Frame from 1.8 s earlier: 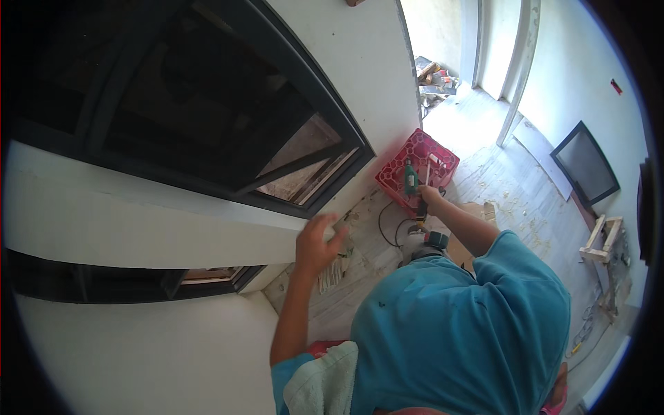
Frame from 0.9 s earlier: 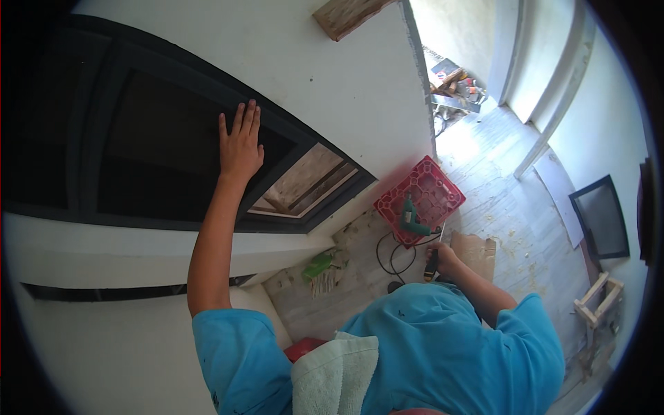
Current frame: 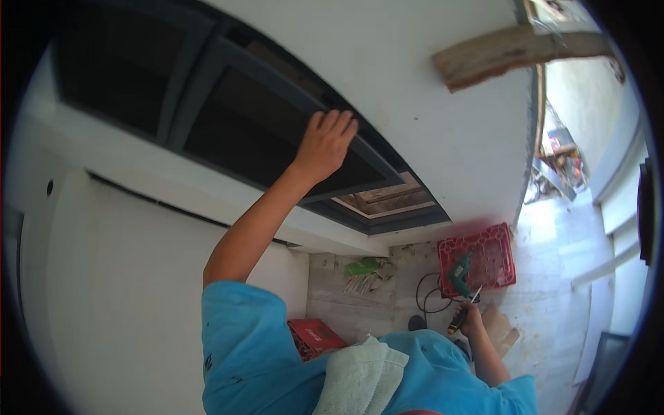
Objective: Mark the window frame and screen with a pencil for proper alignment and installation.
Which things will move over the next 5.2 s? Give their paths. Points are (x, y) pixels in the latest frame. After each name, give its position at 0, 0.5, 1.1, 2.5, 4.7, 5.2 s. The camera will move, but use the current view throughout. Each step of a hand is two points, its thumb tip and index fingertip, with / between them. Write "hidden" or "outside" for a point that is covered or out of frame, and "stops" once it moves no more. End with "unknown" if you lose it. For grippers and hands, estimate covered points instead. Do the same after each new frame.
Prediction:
dark-framed mesh window screen: (272, 135) (261, 139) (276, 134) (305, 120) (317, 123) (312, 110)
screwdriver with black and yellow handle: (465, 310) (483, 308) (471, 316) (406, 111) (417, 128) (428, 126)
left hand: (347, 141)/(353, 123) (354, 124)/(361, 116) (359, 113)/(359, 107) (179, 304)/(174, 305) unknown
right hand: (464, 303)/(462, 305) (482, 298)/(481, 301) (475, 303)/(474, 306) (389, 106)/(415, 88) (402, 110)/(415, 104) (418, 113)/(426, 98)

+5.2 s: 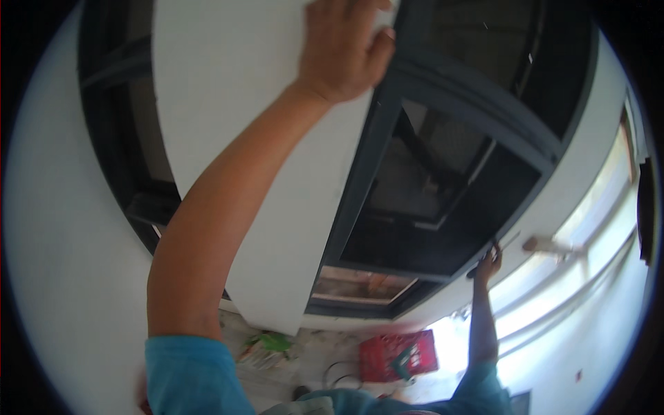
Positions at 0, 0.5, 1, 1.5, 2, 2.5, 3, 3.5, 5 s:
dark-framed mesh window screen: (436, 197) (436, 197) (432, 196) (440, 212) (435, 246) (282, 287) (183, 247) (148, 270) (131, 283)
screwdriver with black and yellow handle: (490, 259) (491, 254) (488, 253) (496, 299) (469, 351) (435, 386) (443, 371) (443, 362) (412, 370)
left hand: (402, 24)/(398, 1) (388, 34)/(395, 17) (395, 34)/(396, 16) (387, 41)/(380, 17) (464, 377)/(453, 353) outside (189, 412)/(155, 402) outside outside
right hand: (493, 251)/(497, 244) (491, 246)/(499, 242) (489, 244)/(495, 239) (505, 283)/(500, 280) (463, 349)/(465, 336) (434, 399)/(424, 394) (443, 379)/(436, 381) (461, 363)/(435, 377) (426, 376)/(416, 386)

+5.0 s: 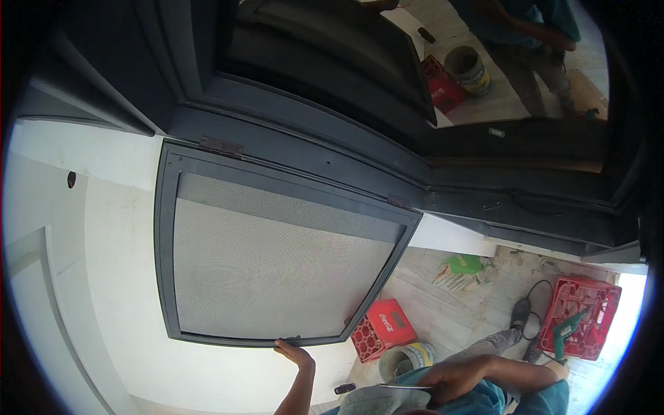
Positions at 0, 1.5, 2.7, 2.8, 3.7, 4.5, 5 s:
dark-framed mesh window screen: (275, 259) (253, 258) (321, 266) (442, 205) (530, 97) (484, 94) (504, 102)
screwdriver with black and yellow handle: (431, 388) (406, 403) outside (554, 407) hidden hidden hidden
left hand: (275, 341)/(274, 345) (269, 341)/(273, 339) outside/(450, 403) outside (327, 381)/(338, 384) (442, 298)/(446, 295) (445, 282)/(449, 279)
right hand: (429, 405)/(408, 404) outside/(401, 414) outside (537, 406)/(554, 382) unknown

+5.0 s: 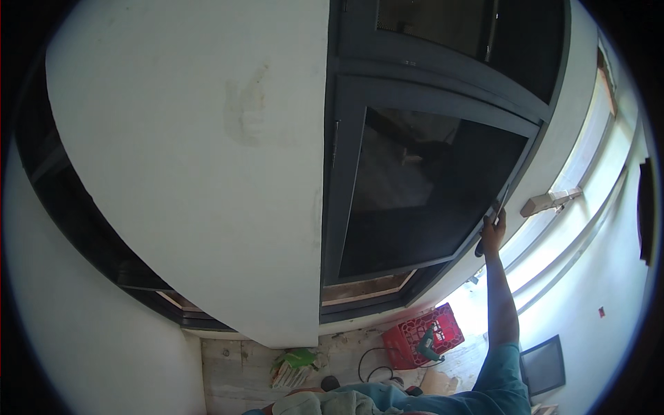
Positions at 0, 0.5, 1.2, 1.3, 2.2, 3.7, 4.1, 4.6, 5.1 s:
dark-framed mesh window screen: (425, 192) (437, 190) (428, 188) (419, 186) (405, 232) stops
screwdriver with black and yellow handle: (493, 223) (502, 242) (501, 241) (497, 236) (496, 230) (400, 364) (383, 389) (392, 393) (409, 389)
left hand: (313, 363)/(312, 361) (319, 365)/(319, 364) (328, 380)/(329, 378) (326, 386)/(327, 384) outside/(336, 413) (418, 378)/(413, 370) (392, 390)/(386, 392) (400, 394)/(393, 396) (412, 392)/(404, 385)
right hand: (488, 218)/(497, 204) (498, 231)/(508, 221) (495, 234)/(502, 225) (491, 231)/(497, 221) (489, 220)/(495, 211) (395, 371)/(392, 366) (427, 379)/(418, 368) (425, 382)/(418, 368) (406, 383)/(403, 386)

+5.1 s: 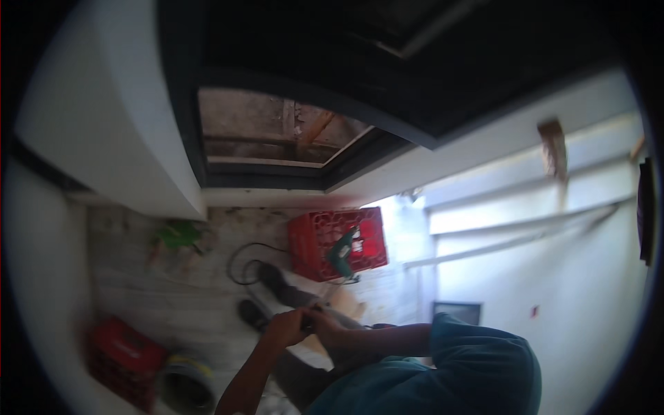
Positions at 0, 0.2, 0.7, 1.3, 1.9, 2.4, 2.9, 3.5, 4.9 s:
dark-framed mesh window screen: (399, 47) (399, 47) (432, 25) (443, 67) (445, 71) (463, 99) (469, 112) hidden outside
screwdriver with black and yellow handle: (309, 320) (332, 315) (316, 309) (304, 330) (305, 328) (296, 330) (278, 336) (336, 279) (502, 128)
left hand: (313, 327)/(303, 310) (329, 289)/(318, 271) (454, 148)/(484, 134) (468, 154)/(501, 146) (470, 158)/(497, 149) (475, 200)/(507, 184) (470, 205)/(504, 195) (384, 384)/(397, 371) (448, 193)/(462, 170)
right hand: (306, 308)/(301, 310) (326, 309)/(322, 311) (314, 315)/(310, 317) (312, 333)/(304, 331) (315, 332)/(306, 331) (305, 335)/(298, 333) (285, 341)/(279, 337) (337, 288)/(335, 287) (496, 126)/(497, 130)

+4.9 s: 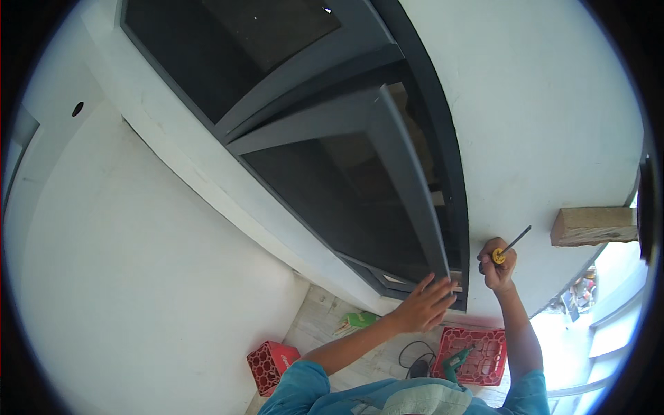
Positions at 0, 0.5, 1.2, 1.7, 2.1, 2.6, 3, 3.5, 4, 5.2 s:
dark-framed mesh window screen: (337, 197) (353, 182) (277, 271) (248, 285) (280, 284) (326, 257) (370, 202) (372, 198) (379, 195) (359, 203)
screwdriver with black and yellow handle: (500, 254) (501, 247) (422, 347) (437, 363) (461, 373) (477, 371) (487, 376) (494, 380) (494, 383) (489, 378)
left hand: (443, 316)/(453, 300) (465, 276)/(467, 244) (350, 345)/(313, 311) (252, 371)/(256, 349) (318, 360)/(310, 341) (387, 309)/(373, 314) (456, 200)/(441, 206) (455, 205)/(438, 209) (454, 211)/(436, 217) (459, 221)/(440, 228)
right hand: (486, 256)/(487, 259) (488, 248)/(489, 253) (409, 358)/(403, 348) (427, 370)/(424, 367) (450, 381)/(449, 378) (467, 377)/(466, 374) (474, 382)/(474, 379) (482, 387)/(482, 383) (482, 388)/(482, 385) (482, 382)/(480, 379)

